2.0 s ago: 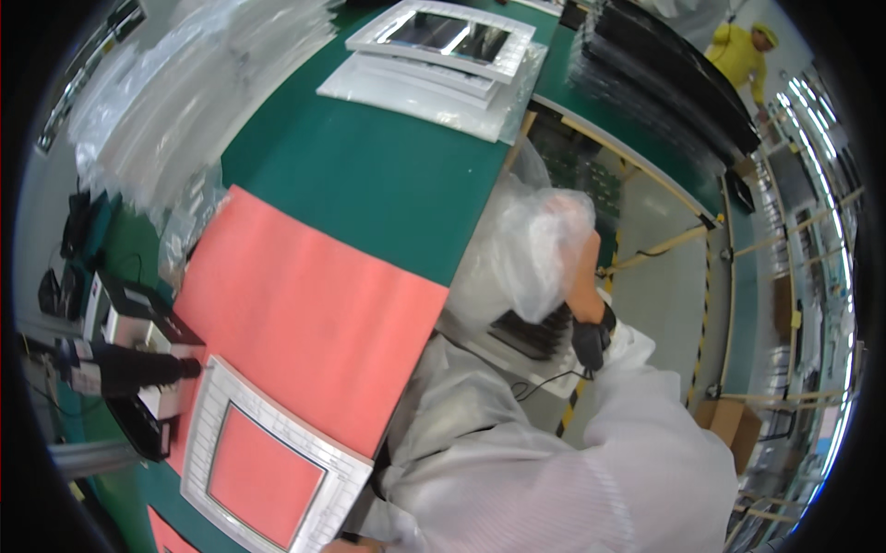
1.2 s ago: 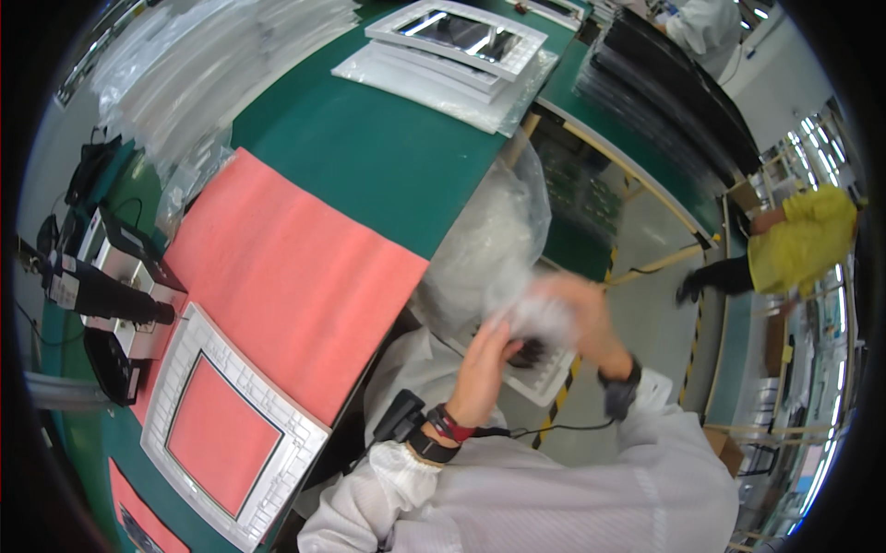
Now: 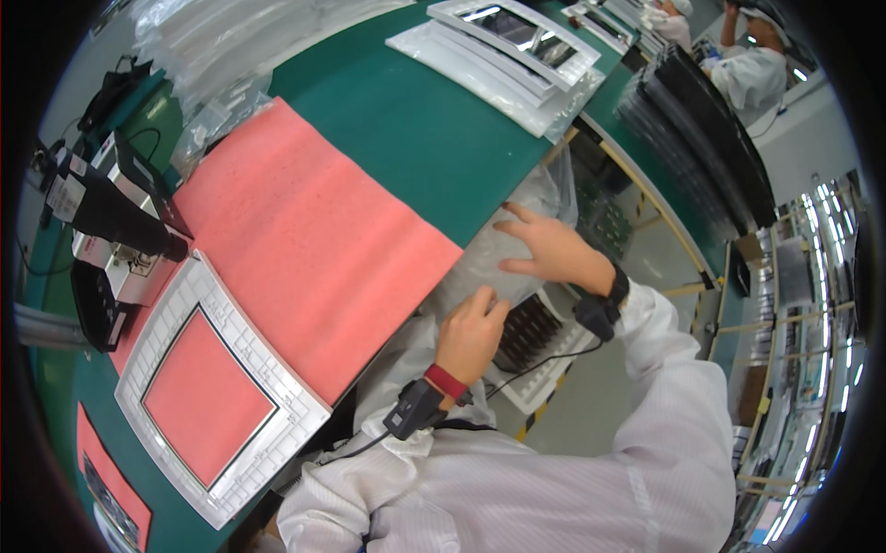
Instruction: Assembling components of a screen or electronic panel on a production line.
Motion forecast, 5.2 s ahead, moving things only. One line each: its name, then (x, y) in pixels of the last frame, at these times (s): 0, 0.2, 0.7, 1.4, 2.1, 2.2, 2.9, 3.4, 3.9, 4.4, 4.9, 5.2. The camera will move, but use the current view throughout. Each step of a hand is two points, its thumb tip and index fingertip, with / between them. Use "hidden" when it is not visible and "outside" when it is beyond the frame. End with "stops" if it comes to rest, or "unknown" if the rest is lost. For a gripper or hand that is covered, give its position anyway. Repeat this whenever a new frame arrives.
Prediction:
white plastic screen bezel: (209, 395) (209, 395) (209, 395) (209, 395) (234, 377) (240, 374) (224, 390) (224, 390) (224, 390) (204, 409) (203, 428) (162, 459)
left hand: (497, 318)/(505, 307) (502, 321)/(512, 307) (503, 320)/(511, 308) (407, 449)/(417, 434) (175, 513)/(186, 511) (176, 506)/(186, 504) (185, 519)/(192, 516) (180, 502)/(185, 499) (176, 485)/(169, 470) (180, 504)/(170, 491) (187, 521)/(170, 501) outside/(169, 550)
right hand: (506, 267)/(500, 230) (500, 274)/(484, 256) (482, 287)/(476, 276) (388, 372)/(370, 363) (200, 265)/(203, 256) (197, 261)/(203, 252) (286, 455)/(321, 446) (357, 378)/(359, 369) (347, 349)/(338, 322) (264, 343)/(246, 323) (265, 363)/(235, 337) (211, 397)/(170, 343)

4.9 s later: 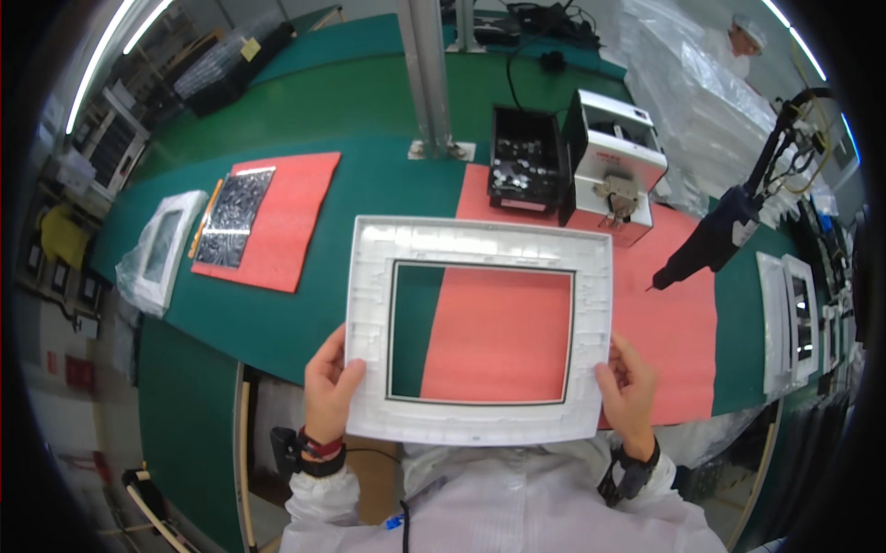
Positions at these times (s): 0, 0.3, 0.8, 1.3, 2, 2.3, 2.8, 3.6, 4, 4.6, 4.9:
white plastic screen bezel: (480, 332) (455, 321) (467, 336) (483, 340) (479, 337) (482, 334) (490, 362) (492, 366) (503, 363) (447, 397) (417, 384)
left hand: (360, 357)/(359, 325) (304, 383)/(307, 353) (309, 341)/(318, 294) (360, 350)/(358, 305) (348, 347)/(345, 304) (349, 342)/(341, 301) (374, 354)/(372, 314) (378, 356)/(376, 314) (383, 354)/(379, 313) (270, 366)/(268, 313) (189, 331)/(259, 293)
right hand: (604, 365)/(608, 333) (626, 366)/(638, 313) (616, 334)/(612, 314) (616, 350)/(613, 309) (601, 359)/(605, 312) (600, 359)/(604, 311) (578, 376)/(581, 319) (509, 335)/(528, 279) (622, 378)/(629, 353) (599, 376)/(630, 343) (609, 363)/(628, 325)

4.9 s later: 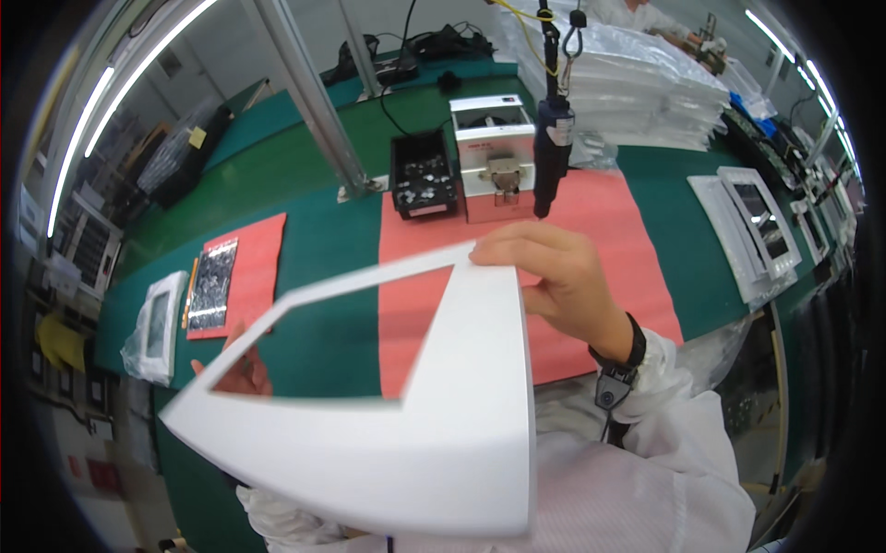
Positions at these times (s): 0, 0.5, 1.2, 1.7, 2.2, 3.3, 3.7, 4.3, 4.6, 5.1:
white plastic screen bezel: (339, 346) (421, 325) (466, 324) (489, 305) (482, 286) stops
LCD panel with orange circuit strip: hidden hidden hidden hidden hidden hidden hidden hidden (592, 452) (619, 442)
left hand: (189, 358)/(237, 325) (328, 369)/(334, 355) (363, 352)/(356, 359) (372, 326)/(371, 325) (477, 448)/(459, 459) (468, 380)/(467, 390) (467, 381)/(466, 391) (469, 382)/(467, 392) (457, 382)/(455, 390) (466, 387)/(465, 391)
right hand: (485, 296)/(480, 256) (540, 315)/(534, 291) (574, 325)/(575, 319) (575, 308)/(577, 289) (627, 432)/(616, 426) (597, 467)/(599, 462) (595, 466)/(598, 462) (590, 461)/(593, 457) (592, 457)/(590, 455) (615, 457)/(615, 455)

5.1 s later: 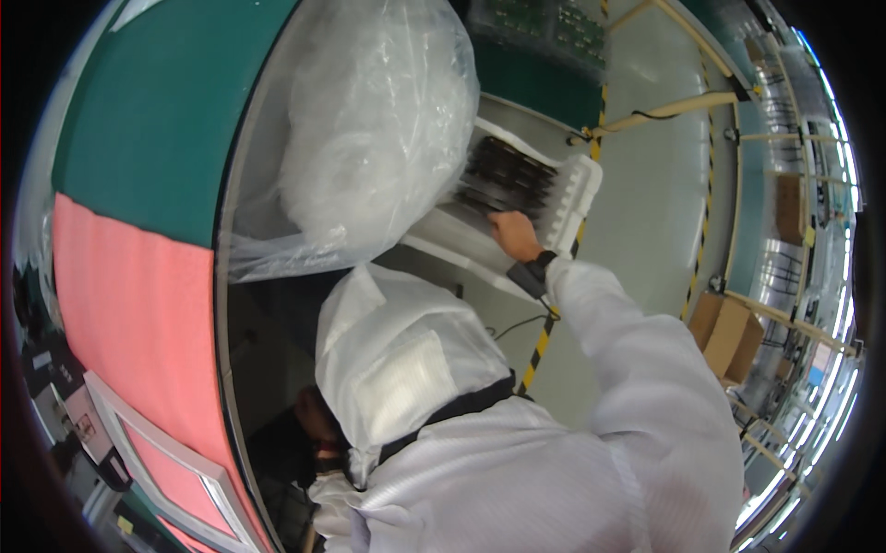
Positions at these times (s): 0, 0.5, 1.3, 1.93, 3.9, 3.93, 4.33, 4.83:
LCD panel with orange circuit strip: (478, 210) (558, 231) outside (140, 551) (198, 518) (199, 516) (207, 506) (210, 502)
left hand: (310, 392)/(316, 390) (321, 382)/(318, 379) outside outside (216, 550)/(206, 533) (217, 547)/(209, 530) (205, 529)/(201, 516) (210, 526)/(207, 513)
right hand: (494, 227)/(493, 223) (615, 257)/(646, 265) outside/(186, 552) outside (185, 491)/(164, 469) (184, 489)/(163, 467) (188, 470)/(175, 451) (193, 468)/(173, 447)

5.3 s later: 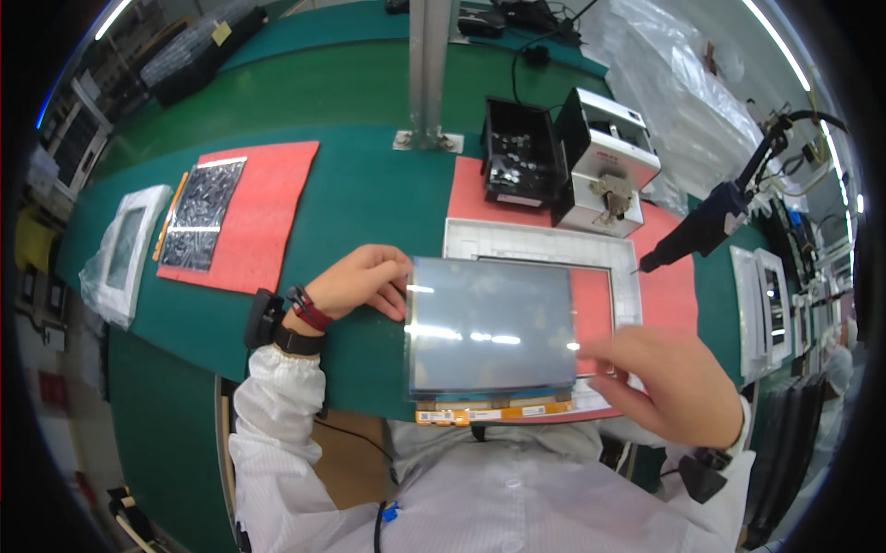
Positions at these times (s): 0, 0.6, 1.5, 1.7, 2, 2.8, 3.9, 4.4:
LCD panel with orange circuit strip: (491, 332) (488, 338) (490, 339) (490, 341) (488, 339) (492, 333) (502, 332) (508, 324)
clear protective film sheet: hidden hidden hidden hidden hidden (474, 322) (597, 342) (659, 352)
left hand: (407, 267)/(410, 278) (424, 272)/(429, 282) (425, 270)/(434, 281) (425, 270)/(431, 281) (426, 273)/(432, 285) (428, 266)/(428, 283) (418, 263)/(413, 279) (413, 260)/(410, 274)
right hand: (603, 387)/(595, 359) (444, 260)/(437, 254) (444, 259)/(439, 252) (445, 261)/(439, 252) (449, 273)/(436, 255) (478, 290)/(480, 285) (691, 338)/(687, 341) (750, 337)/(744, 337)

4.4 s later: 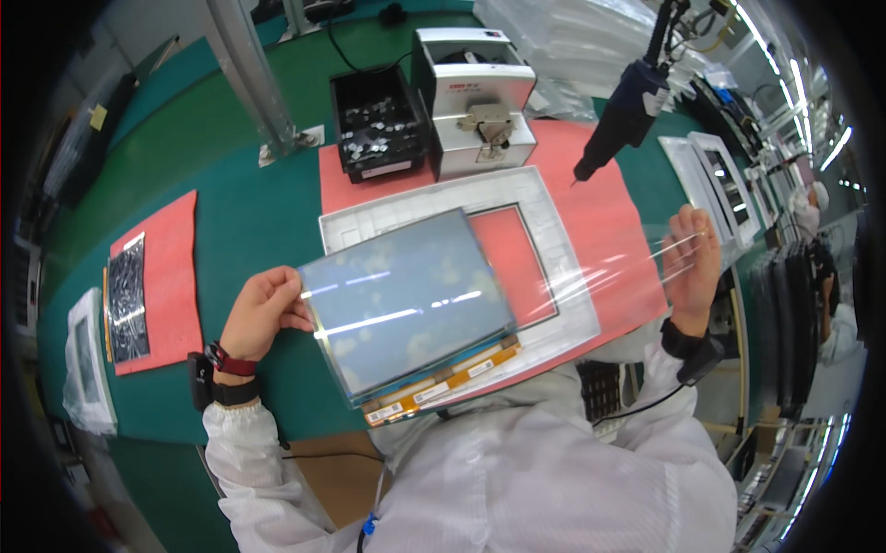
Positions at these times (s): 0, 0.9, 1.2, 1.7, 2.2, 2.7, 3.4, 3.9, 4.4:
LCD panel with orange circuit strip: (408, 307) (404, 313) (404, 313) (404, 313) (404, 313) (404, 313) (432, 319) (542, 287) (514, 248)
clear protective film sheet: (602, 270) (281, 285) (48, 314) (142, 287) (192, 296) (188, 308) stops
left hand: (298, 277)/(301, 292) (292, 369)/(231, 288) unknown
right hand: (700, 228)/(693, 229) (185, 160)/(151, 108) (524, 180)/(536, 21) (573, 221)/(566, 201) (570, 227)/(562, 209) (569, 228)/(561, 216) (534, 309)/(523, 277) (527, 255)/(547, 227) (659, 194)/(634, 176)

